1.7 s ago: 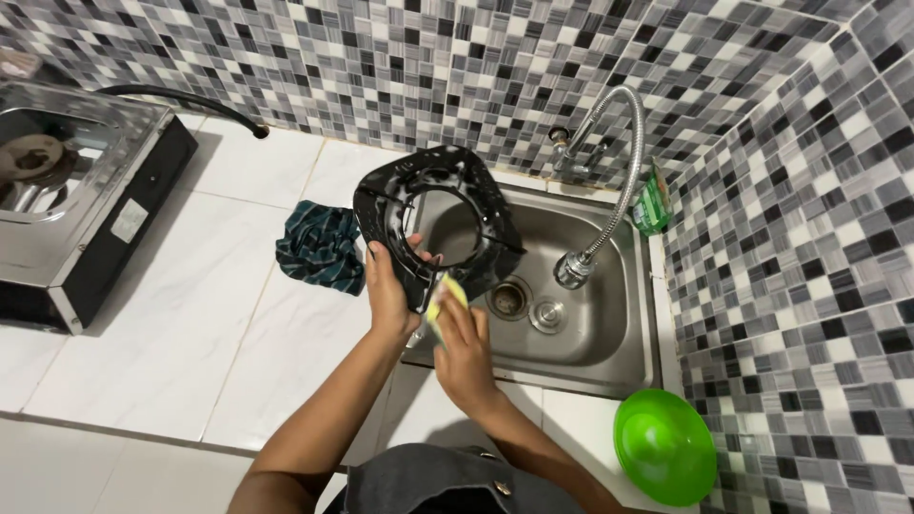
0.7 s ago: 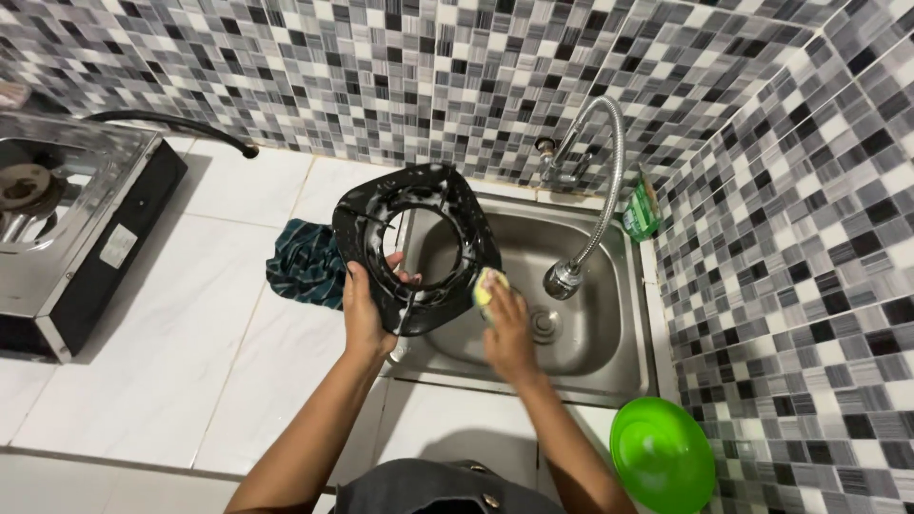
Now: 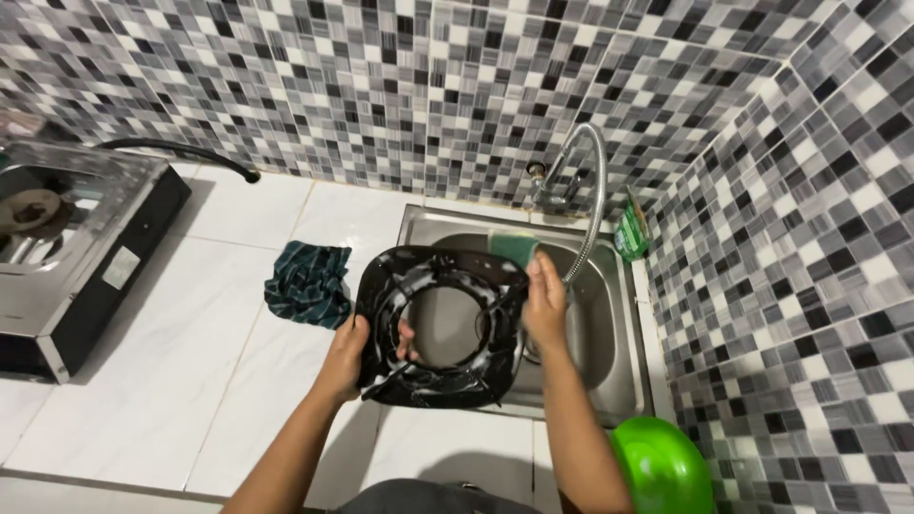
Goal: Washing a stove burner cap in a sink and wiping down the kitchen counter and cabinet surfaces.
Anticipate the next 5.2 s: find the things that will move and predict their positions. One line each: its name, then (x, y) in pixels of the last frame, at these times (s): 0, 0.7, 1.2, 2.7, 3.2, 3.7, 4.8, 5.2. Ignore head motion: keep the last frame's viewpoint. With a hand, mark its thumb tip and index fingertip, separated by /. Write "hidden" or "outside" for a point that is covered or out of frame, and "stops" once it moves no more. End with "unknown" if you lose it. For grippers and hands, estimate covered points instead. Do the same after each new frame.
black stove burner cap: (441, 327) (444, 329) (434, 347) (430, 277) (468, 310) (441, 307) (412, 255) (405, 267)
yellow and green sponge: (513, 250) (472, 248) (467, 277) (480, 343) (438, 282) (415, 273) (432, 318) (480, 292)
left hand: (359, 315)/(403, 330) (414, 327)/(430, 333) (436, 341)/(436, 336) (356, 252)/(368, 266) (414, 274)/(419, 290) (390, 265)/(399, 287) (317, 260)/(346, 258) (316, 274)/(342, 258)
right hand: (533, 266)/(532, 251) (483, 274)/(480, 249) (464, 303)/(460, 283) (488, 357)/(476, 337) (441, 295)/(445, 283) (410, 299)/(413, 288) (438, 332)/(439, 325) (472, 294)/(482, 279)

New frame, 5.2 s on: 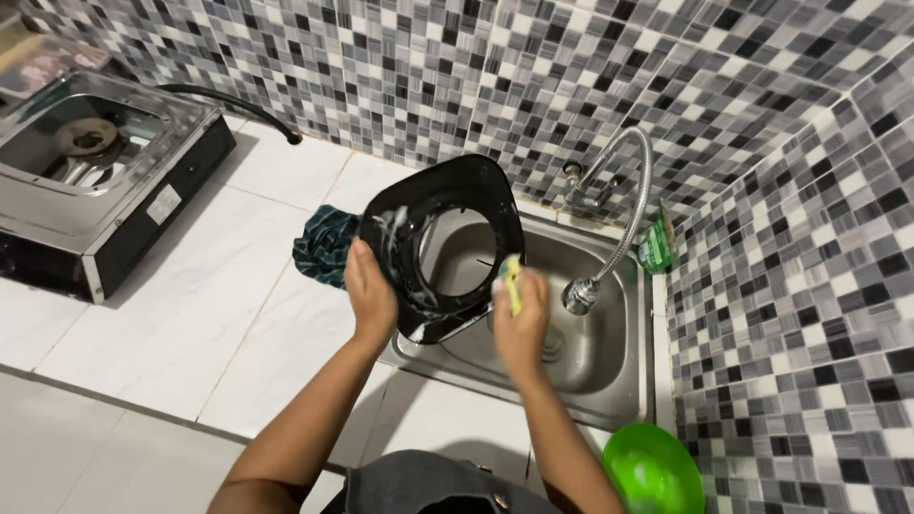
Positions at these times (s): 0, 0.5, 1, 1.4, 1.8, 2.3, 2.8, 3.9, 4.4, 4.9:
black stove burner cap: (443, 248) (470, 296) (464, 301) (466, 299) (463, 297) (433, 244) (440, 259) (465, 278) (452, 257) (442, 273)
yellow and green sponge: (511, 283) (501, 238) (480, 256) (527, 257) (529, 263) (495, 301) (496, 287) (424, 273) (454, 337) (670, 413)
left hand: (359, 243)/(382, 233) (412, 266)/(421, 285) (422, 267)/(420, 291) (412, 265)/(414, 287) (395, 260)/(406, 278) (347, 242)/(371, 234) (361, 246)/(381, 238) (388, 251)/(411, 256) (368, 247)/(391, 239) (380, 248)/(393, 262)
right hand: (503, 284)/(514, 271) (488, 251)/(495, 242) (469, 269)/(476, 260) (519, 265)/(523, 259) (520, 273)/(524, 274) (485, 312)/(488, 303) (487, 302)/(488, 292) (418, 307)/(413, 293) (451, 353)/(446, 343) (645, 408)/(653, 399)

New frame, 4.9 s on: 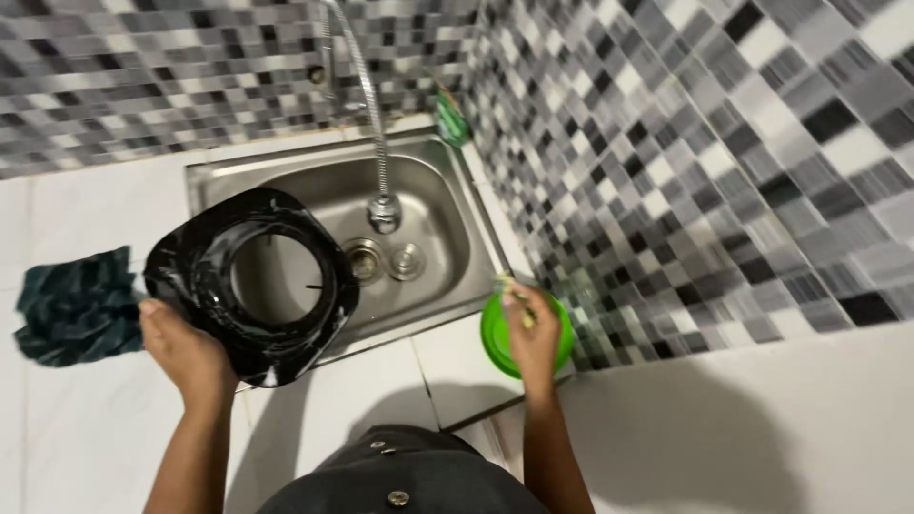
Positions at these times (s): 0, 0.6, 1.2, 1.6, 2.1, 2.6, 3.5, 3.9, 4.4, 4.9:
black stove burner cap: (253, 286) (284, 295) (323, 296) (363, 312) (389, 321) (451, 314) (444, 242) (412, 236) (371, 265) (358, 307)
yellow and green sponge: (516, 300) hidden hidden hidden hidden (493, 334) stops
chrome faucet handle: (357, 107) (357, 107) (362, 105) (366, 118) (377, 123) stops
left hand: (149, 302)/(184, 306) (185, 307)/(219, 295) (230, 309)/(255, 298) (272, 313)/(304, 303) (299, 316)/(331, 311) (376, 298)/(396, 309) (400, 280)/(411, 288) (352, 255)/(373, 251) (370, 270)/(365, 250) (381, 350)/(394, 300)
right hand: (508, 298)/(511, 287) (446, 217)/(443, 207) (394, 100)/(379, 103) (400, 119)/(387, 120) (389, 253)/(399, 280) (449, 272)/(458, 249) (459, 225)/(498, 207) (458, 227)/(477, 224) (402, 258)/(380, 264) (406, 256)/(394, 270)

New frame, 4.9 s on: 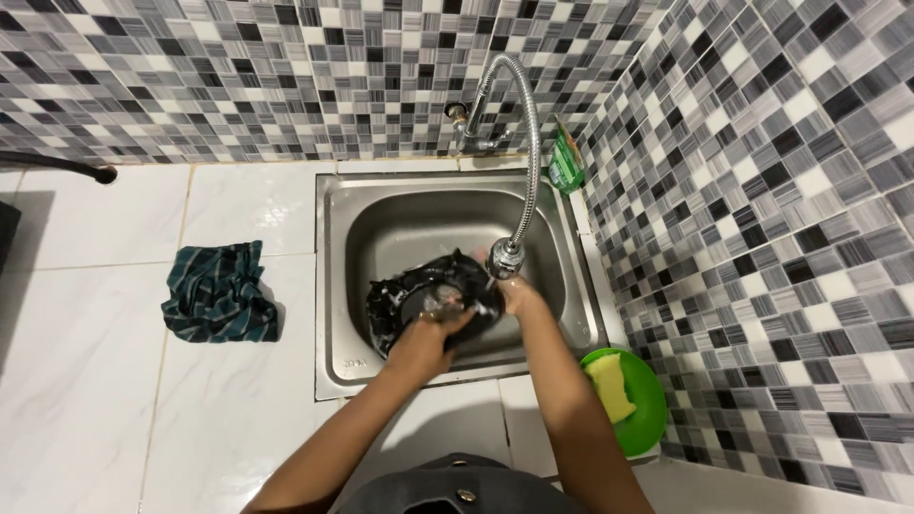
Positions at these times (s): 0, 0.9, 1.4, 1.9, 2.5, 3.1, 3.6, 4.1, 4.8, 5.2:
black stove burner cap: (433, 301) (515, 335) (532, 320) (543, 278) (519, 245) (471, 232) (437, 303) (526, 328) (546, 261) (539, 259)
left hand: (454, 353)/(474, 307) (462, 283)/(462, 270) (495, 277)/(496, 272) (472, 261)/(483, 269) (453, 233)/(456, 231) (466, 238)/(451, 214) (372, 260)/(398, 286) (458, 281)/(488, 307) (476, 272)/(488, 293) (473, 268)/(478, 281)
right hand: (483, 257)/(467, 268) (549, 274)/(546, 279) (575, 262)/(574, 262) (587, 243)/(594, 246) (587, 236)/(592, 228) (509, 238)/(499, 242) (478, 276)/(488, 275) (557, 296)/(564, 301) (588, 254)/(601, 257) (583, 256)/(597, 259)

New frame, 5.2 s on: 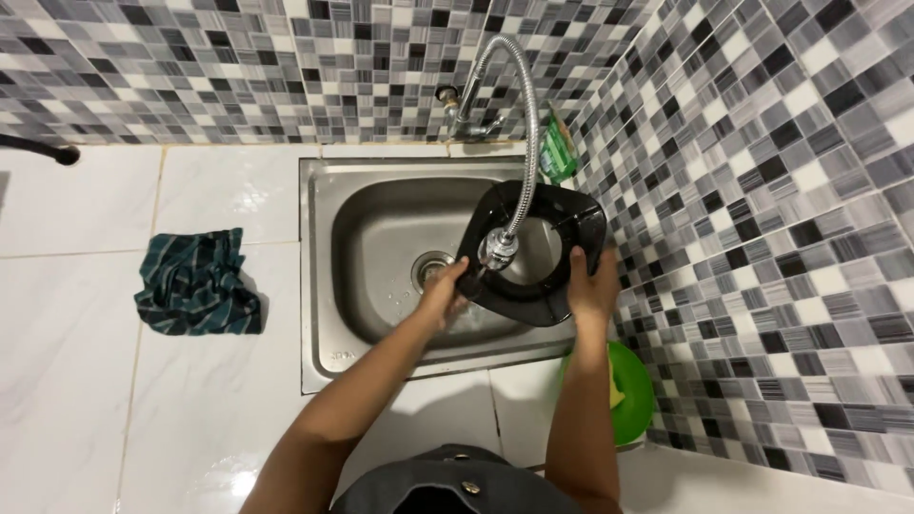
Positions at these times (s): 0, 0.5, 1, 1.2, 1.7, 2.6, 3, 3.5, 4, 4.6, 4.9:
black stove burner cap: (531, 251) (458, 231) (436, 305) (460, 324) (440, 284) (408, 271) (377, 332) (389, 334) (371, 204) (331, 196) (316, 194)
dark teal plaid cloth: (197, 283) (197, 283) (197, 283) (197, 283) (197, 283) (197, 283) (197, 283) (197, 283) (197, 283) (191, 292) (176, 326)
left hand: (464, 259)/(469, 272) (398, 225)/(407, 227) (382, 301)/(401, 303) (403, 317)/(428, 322) (399, 278)/(412, 274) (408, 317)/(415, 272) (395, 386)/(425, 359) (369, 389)/(409, 397) (276, 300)/(263, 258) (236, 304)/(233, 277) (221, 334)/(217, 311)
right hand: (577, 248)/(591, 251) (511, 242)/(518, 241) (480, 299)/(491, 276) (510, 309)/(522, 305) (519, 163)/(522, 142) (514, 115)/(514, 112) (516, 252)/(507, 258) (479, 290)/(476, 300) (439, 198)/(430, 209) (395, 187)/(388, 191) (381, 185)/(378, 199)

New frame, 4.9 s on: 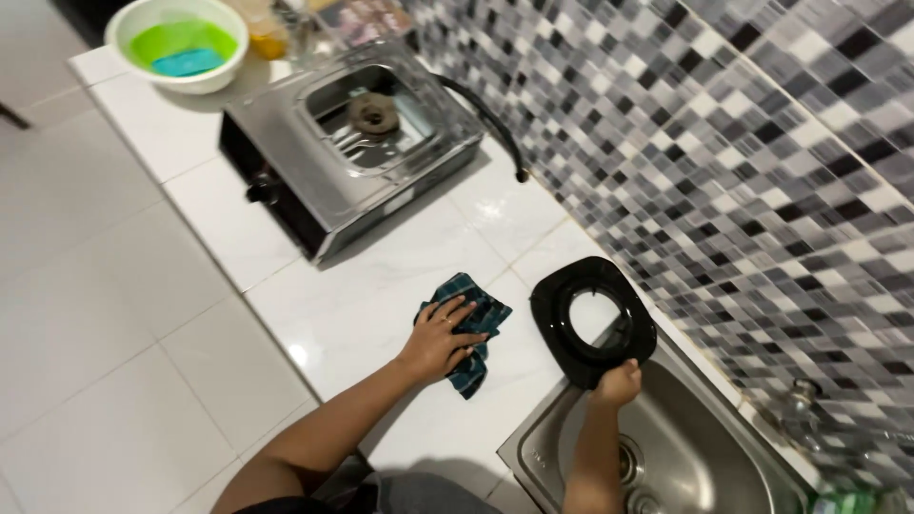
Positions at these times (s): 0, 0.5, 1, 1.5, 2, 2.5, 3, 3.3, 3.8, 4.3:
black stove burner cap: (593, 321) (576, 299) (558, 297) stops
dark teal plaid cloth: (464, 330) (450, 344) (436, 377) outside outside outside outside outside outside outside
left hand: (469, 354)/(483, 339) (453, 356)/(460, 350) (425, 341)/(426, 342) outside outside outside outside outside outside (354, 426)/(365, 413)
right hand: (635, 358)/(618, 360) (605, 334)/(625, 342) (465, 430)/(493, 411) outside outside outside outside outside outside (420, 492)/outside

